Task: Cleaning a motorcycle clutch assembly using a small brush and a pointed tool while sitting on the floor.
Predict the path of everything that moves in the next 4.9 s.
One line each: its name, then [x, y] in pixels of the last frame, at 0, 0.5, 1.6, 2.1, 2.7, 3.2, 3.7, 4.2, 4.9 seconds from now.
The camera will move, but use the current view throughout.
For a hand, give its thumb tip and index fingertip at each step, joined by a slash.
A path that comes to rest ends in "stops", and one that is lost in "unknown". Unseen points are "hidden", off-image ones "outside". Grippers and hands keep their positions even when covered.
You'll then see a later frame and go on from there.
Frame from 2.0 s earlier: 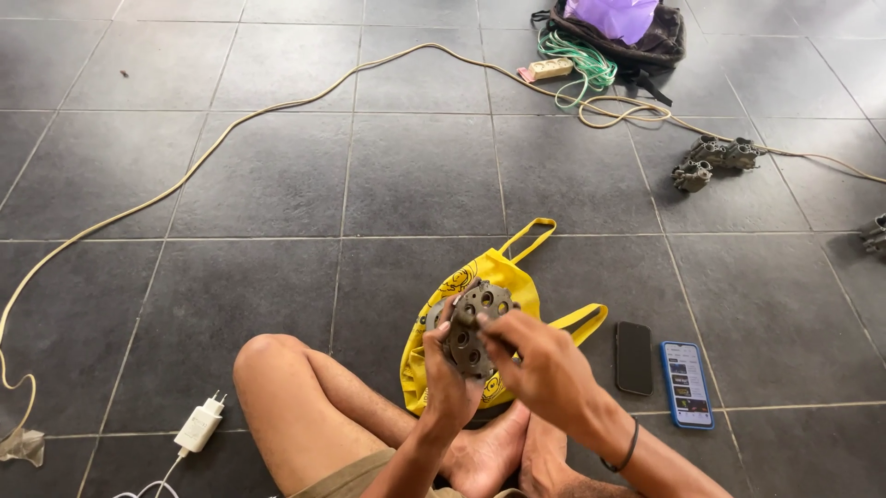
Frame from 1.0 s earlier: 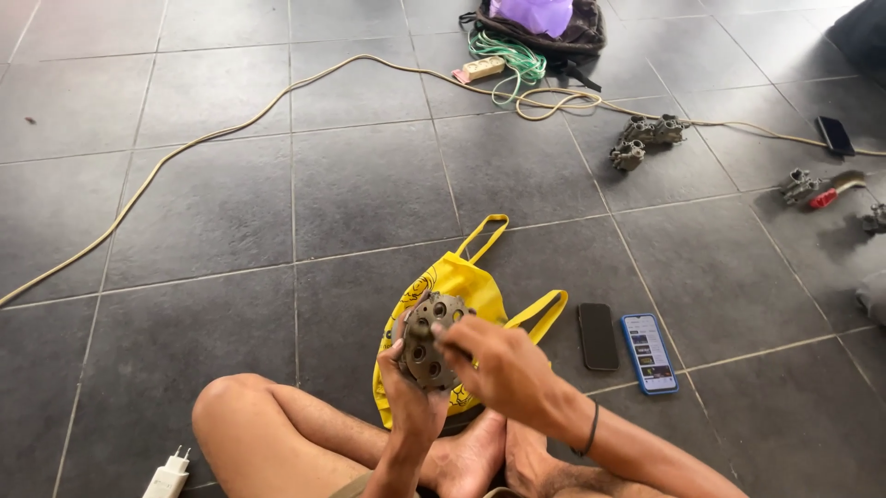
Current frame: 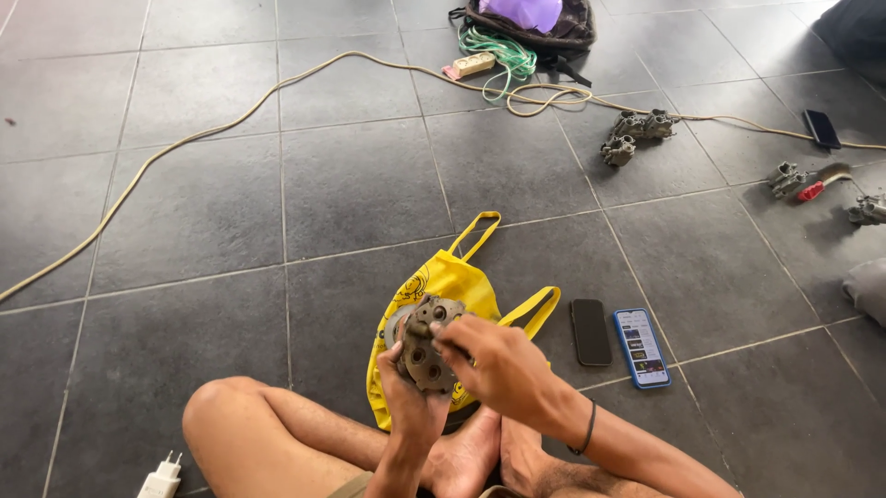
round metal clutch plate with holes: [431, 344] [431, 348] [433, 353] [432, 354] [427, 351] [422, 353] [423, 356] stops
small brush with yellow handle: [438, 336] [435, 340] [458, 326] [450, 325] [435, 339] [436, 333] [436, 333] [439, 332] [431, 339]
left hand: [398, 345]/[425, 319] [397, 350]/[424, 324] [399, 354]/[417, 315] [397, 354]/[416, 319] [391, 352]/[417, 330] [390, 356]/[413, 329] [390, 360]/[413, 329] [393, 360]/[415, 335] [388, 365]/[410, 337]
right hand: [441, 352]/[439, 335] [437, 353]/[436, 335] [452, 336]/[455, 325] [452, 338]/[452, 328] [438, 350]/[436, 335] [441, 345]/[438, 329] [440, 348]/[440, 332] [440, 345]/[437, 329] [436, 353]/[435, 335]

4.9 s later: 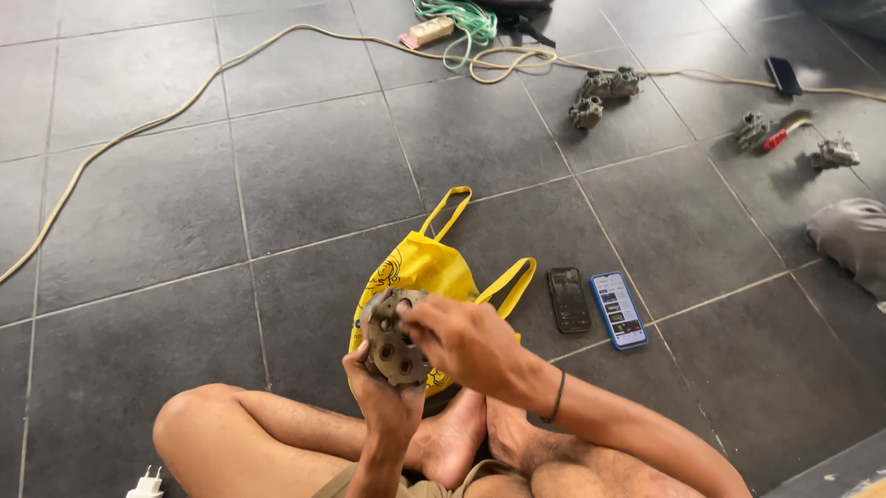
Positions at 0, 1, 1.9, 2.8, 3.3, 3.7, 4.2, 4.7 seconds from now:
small brush with yellow handle: [404, 318] [406, 318] [406, 331] [410, 323] [407, 336] [413, 336] [417, 329] [461, 301]
left hand: [365, 346]/[387, 315] [363, 349]/[387, 316] [364, 342]/[367, 307] [372, 351]/[375, 308] [373, 343]/[374, 299] [363, 338]/[376, 294] [368, 347]/[376, 300] [363, 348]/[389, 314]
right hand: [411, 332]/[409, 314] [412, 333]/[410, 317] [413, 345]/[410, 348] [412, 335]/[412, 335] [409, 349]/[409, 349] [417, 353]/[417, 351] [421, 341]/[424, 344] [447, 302]/[444, 282]

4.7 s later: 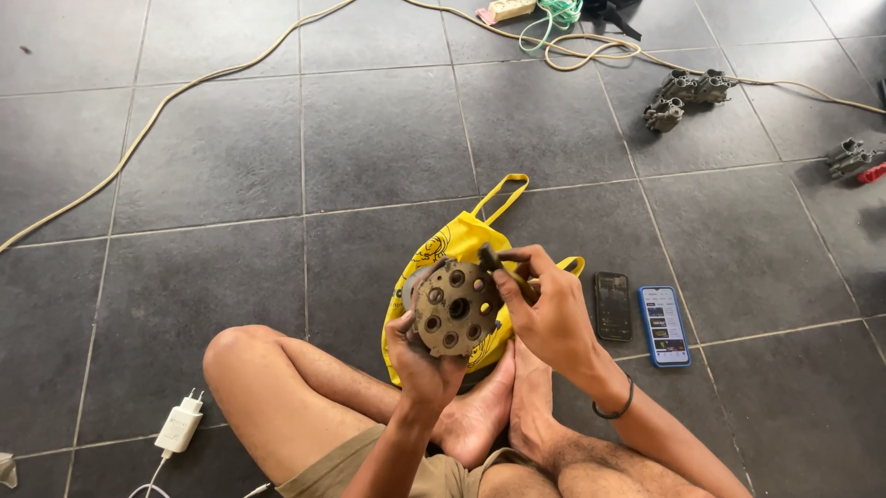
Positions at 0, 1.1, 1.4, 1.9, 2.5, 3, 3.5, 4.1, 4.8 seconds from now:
round metal clutch plate with holes: [455, 307] [453, 303] [457, 301] [439, 293] [438, 289] [439, 293] [436, 290] [435, 294] [411, 304]
small brush with yellow handle: [515, 281] [517, 281] [518, 279] [501, 303] [473, 308] [500, 309] [468, 305] [466, 313] [443, 315]
left hand: [408, 314]/[436, 285] [389, 322]/[410, 266] [398, 308]/[430, 277] [394, 294]/[427, 269] [420, 308]/[437, 273] [415, 310]/[437, 277] [420, 304]/[437, 272] [411, 308]/[434, 278] [396, 320]/[405, 292]
right hand: [501, 280]/[500, 260] [494, 288]/[490, 270] [497, 281]/[494, 265] [492, 311]/[486, 287] [479, 334]/[470, 308] [479, 308]/[476, 311] [461, 315]/[467, 315] [462, 315]/[452, 320] [450, 330]/[429, 304]

